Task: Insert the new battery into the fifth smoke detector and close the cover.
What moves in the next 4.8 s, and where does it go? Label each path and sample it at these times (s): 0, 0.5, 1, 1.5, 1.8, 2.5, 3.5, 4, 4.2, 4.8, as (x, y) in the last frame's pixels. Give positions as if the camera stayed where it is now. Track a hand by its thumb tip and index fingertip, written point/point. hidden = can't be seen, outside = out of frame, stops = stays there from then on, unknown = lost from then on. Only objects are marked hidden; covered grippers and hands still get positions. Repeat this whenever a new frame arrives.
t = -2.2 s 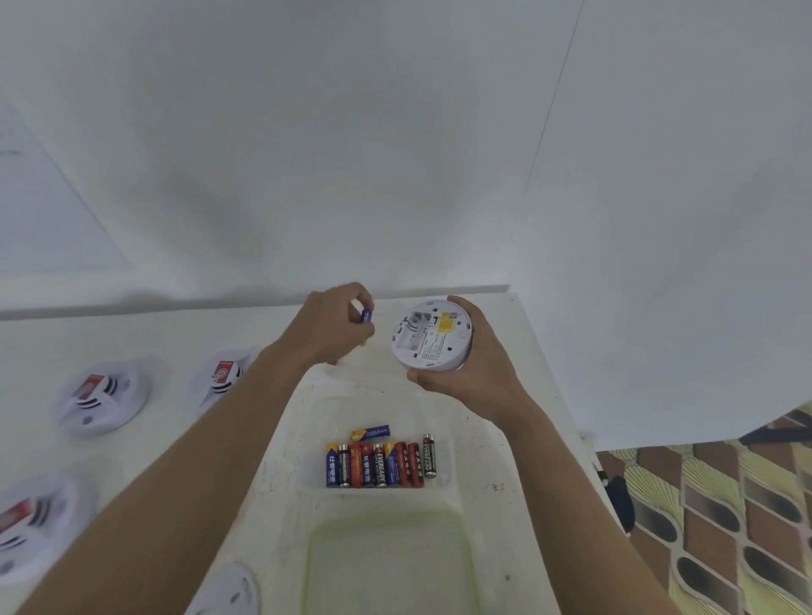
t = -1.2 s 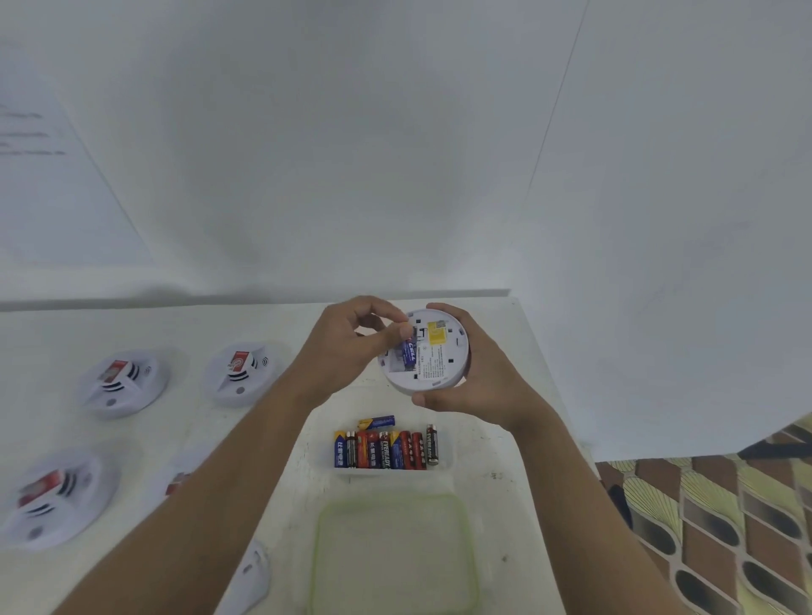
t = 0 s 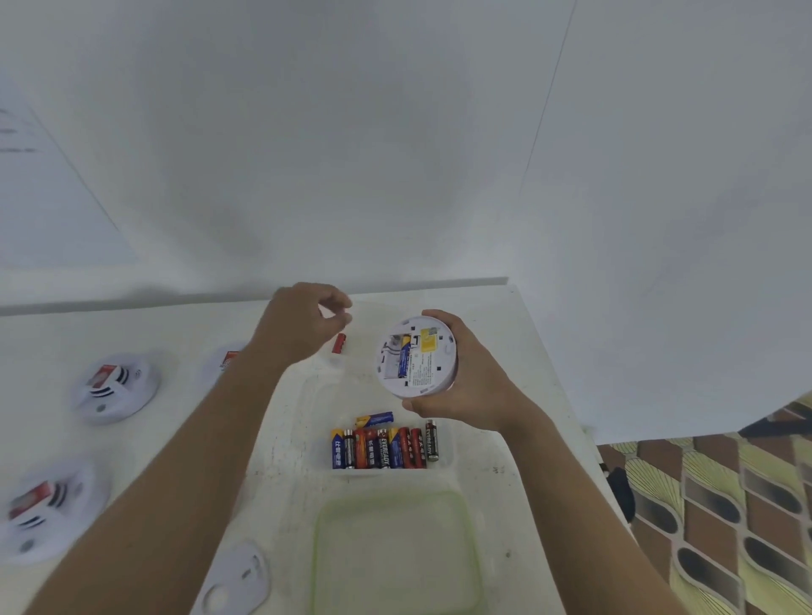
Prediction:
white round smoke detector: (416, 356) (412, 347) (416, 347) (424, 344) (425, 341) (427, 342) (384, 381) (353, 452) (347, 494) outside
blue and yellow battery: (403, 356) (400, 347) (405, 347) (411, 343) (410, 341) (410, 341) (368, 382) (338, 448) (331, 490) outside
red battery: (339, 344) (350, 332) (360, 321) (370, 311) (384, 341) (396, 343) (346, 385) (317, 454) (308, 502) outside
white detector cover plate: (235, 582) (235, 582) (235, 582) (235, 582) (235, 582) (235, 582) (235, 582) (235, 582) (256, 559) (257, 523)
left hand: (348, 315)/(349, 307) (335, 343)/(336, 336) (361, 330)/(363, 316) (364, 319)/(385, 305) (384, 348)/(395, 329) (390, 355)/(411, 342) (349, 392)/(369, 377) (258, 513)/(273, 500) (251, 598)/(237, 532) outside/(219, 566)
right hand: (408, 404)/(421, 319) (403, 392)/(416, 310) (408, 393)/(421, 313) (414, 389)/(430, 310) (411, 387)/(428, 307) (421, 393)/(429, 309) (369, 438)/(397, 342) (327, 522)/(377, 408) (321, 573)/(371, 443) outside/(371, 588)

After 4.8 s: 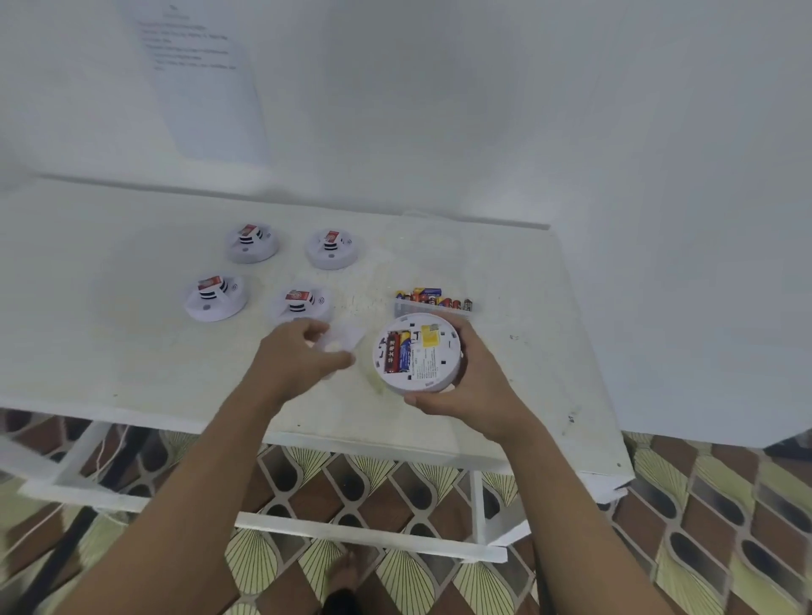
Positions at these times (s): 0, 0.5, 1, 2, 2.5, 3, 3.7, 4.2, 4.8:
white round smoke detector: (417, 354) (372, 362) (295, 346) (245, 316) (194, 298) (176, 298) (148, 297) (122, 298) (97, 285)
white detector cover plate: (337, 339) (369, 356) (316, 343) (282, 314) hidden hidden hidden hidden hidden
left hand: (354, 356)/(327, 324) (376, 389)/(372, 325) (291, 365)/(304, 307) (218, 349)/(222, 302) (170, 300)/(169, 263) (185, 322)/(167, 269) (155, 319)/(137, 270) (124, 319)/(109, 267) (87, 304)/(71, 260)
right hand: (414, 404)/(425, 326) (368, 413)/(373, 324) (294, 394)/(296, 304) (231, 315)/(256, 292) (227, 289)/(233, 275) (188, 309)/(208, 277) (164, 313)/(182, 273) (139, 314)/(154, 271) (116, 300)/(136, 262)

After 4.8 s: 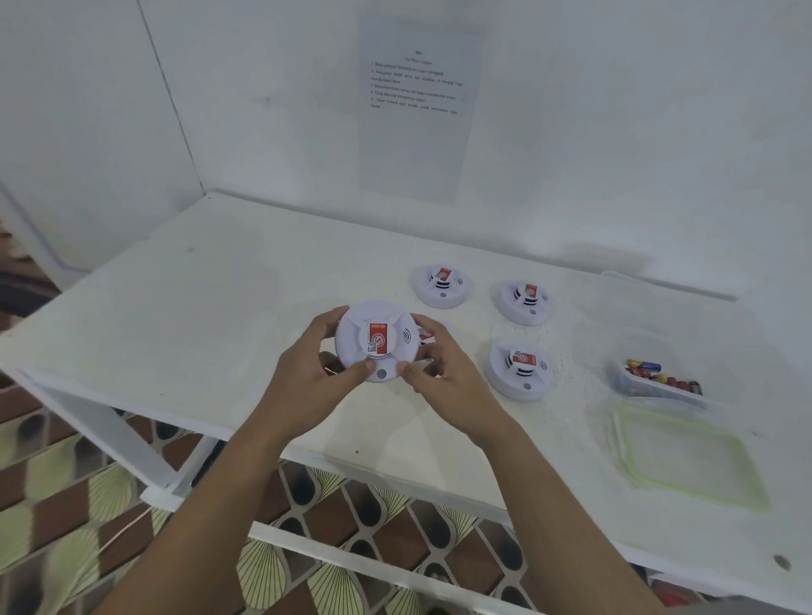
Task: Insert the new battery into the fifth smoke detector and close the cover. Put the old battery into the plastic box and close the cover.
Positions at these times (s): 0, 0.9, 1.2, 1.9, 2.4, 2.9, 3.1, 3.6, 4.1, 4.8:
white round smoke detector: (377, 340) (361, 314) (366, 306) (376, 292) (373, 287) (366, 288) (361, 296) (360, 297) (369, 304) (369, 304)
clear green-rimmed lid: (690, 457) (690, 457) (690, 457) (690, 457) (690, 457) (690, 457) (690, 457) (690, 457) (690, 457) (645, 448)
left hand: (374, 361)/(355, 311) (357, 334)/(330, 286) (362, 325)/(337, 277) (371, 310)/(355, 264) (370, 301)/(352, 263) (362, 301)/(346, 270) (356, 304)/(347, 289) (363, 309)/(333, 280) (469, 340)/(470, 318) (656, 439)/(621, 405)
right hand: (396, 358)/(406, 316) (384, 330)/(391, 288) (387, 322)/(392, 283) (395, 308)/(399, 274) (392, 300)/(396, 269) (385, 300)/(385, 276) (376, 305)/(380, 289) (381, 309)/(387, 284) (502, 330)/(490, 305) (754, 468)/(745, 430)

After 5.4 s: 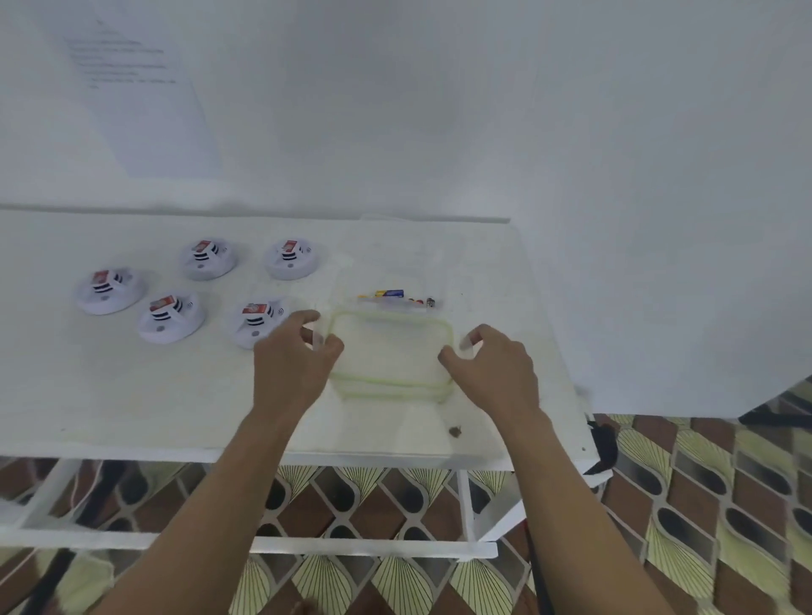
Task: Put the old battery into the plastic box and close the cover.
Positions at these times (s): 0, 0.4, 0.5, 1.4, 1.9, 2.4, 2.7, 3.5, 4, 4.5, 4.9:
clear green-rimmed lid: (390, 350) (399, 286) (398, 271) (404, 299) (408, 306) (409, 308) (411, 306) (421, 310) (471, 314) (468, 319) (468, 322)
clear plastic box of batteries: (396, 297) (396, 297) (396, 297) (396, 297) (396, 297) (396, 297) (400, 305) (411, 305) (460, 309) stops
left hand: (332, 333)/(318, 315) (336, 273)/(319, 265) (332, 263)/(322, 256) (366, 270)/(348, 247) (364, 267)/(349, 255) (362, 268)/(350, 257) (356, 269)/(352, 256) (382, 273)/(373, 260) (465, 301)/(427, 287) (450, 283)/(433, 258) (458, 287)/(435, 261)
right hand: (450, 348)/(466, 348) (461, 285)/(472, 289) (463, 270)/(465, 280) (434, 275)/(462, 268) (437, 277)/(455, 273) (438, 275)/(451, 273) (441, 275)/(448, 265) (461, 276)/(475, 272) (490, 279)/(513, 276) (484, 279)/(501, 275) (478, 268)/(496, 272)

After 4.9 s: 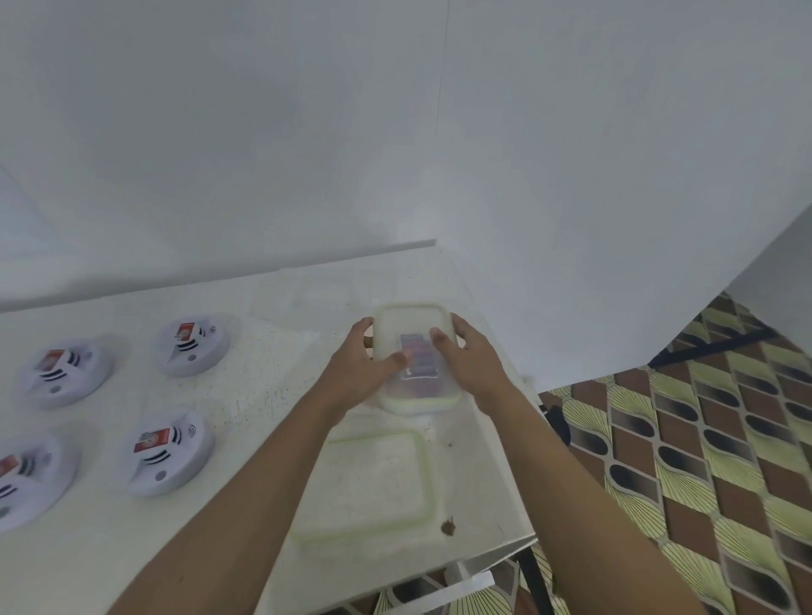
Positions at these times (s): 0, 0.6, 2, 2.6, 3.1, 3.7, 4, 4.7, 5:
clear green-rimmed lid: (415, 354) (445, 354) (435, 364) (449, 361) (448, 360) (446, 361) (437, 356) (332, 365) (331, 365)
clear plastic box of batteries: (415, 366) (446, 368) (433, 378) (447, 375) (446, 374) (444, 373) (435, 369) (334, 379) (333, 378)
left hand: (410, 347)/(374, 314) (450, 358)/(382, 324) (414, 340)/(400, 309) (438, 352)/(388, 344) (449, 351)/(411, 312) (460, 363)/(411, 313) (432, 370)/(380, 324) (294, 373)/(257, 360) (254, 418)/(259, 429)
right hand: (427, 322)/(442, 312) (483, 352)/(496, 347) (468, 346)/(485, 329) (492, 339)/(516, 331) (472, 334)/(481, 323) (472, 333)/(484, 316) (471, 338)/(481, 326) (392, 363)/(393, 359) (422, 378)/(413, 370)

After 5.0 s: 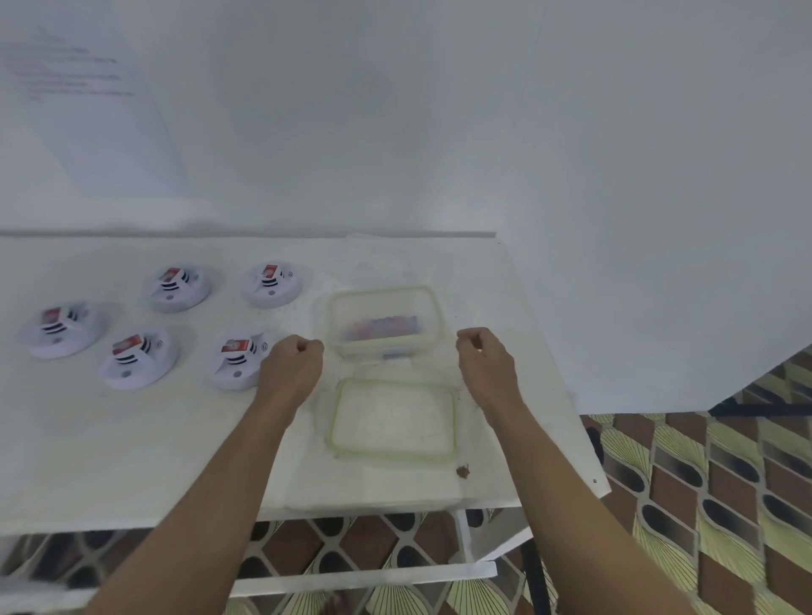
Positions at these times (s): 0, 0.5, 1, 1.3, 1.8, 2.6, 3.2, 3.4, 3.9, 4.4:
clear green-rimmed lid: (393, 420) (394, 421) (396, 298) (393, 258) (386, 231) (383, 253) (388, 255) (387, 256) (388, 258) (394, 258)
left hand: (316, 344)/(318, 355) (341, 404)/(331, 411) (328, 279)/(325, 282) (304, 235)/(326, 241) (357, 223)/(313, 165) (351, 228)/(320, 213) (350, 236)/(348, 224) (358, 235)/(350, 222) (350, 235)/(344, 232) (384, 240)/(352, 241)
right hand: (463, 340)/(456, 333) (459, 407)/(453, 385) (486, 292)/(475, 269) (465, 265)/(452, 245) (422, 232)/(451, 227) (419, 246)/(437, 248) (420, 252)/(431, 249) (420, 252)/(430, 249) (418, 251)/(430, 249) (430, 241)/(451, 243)

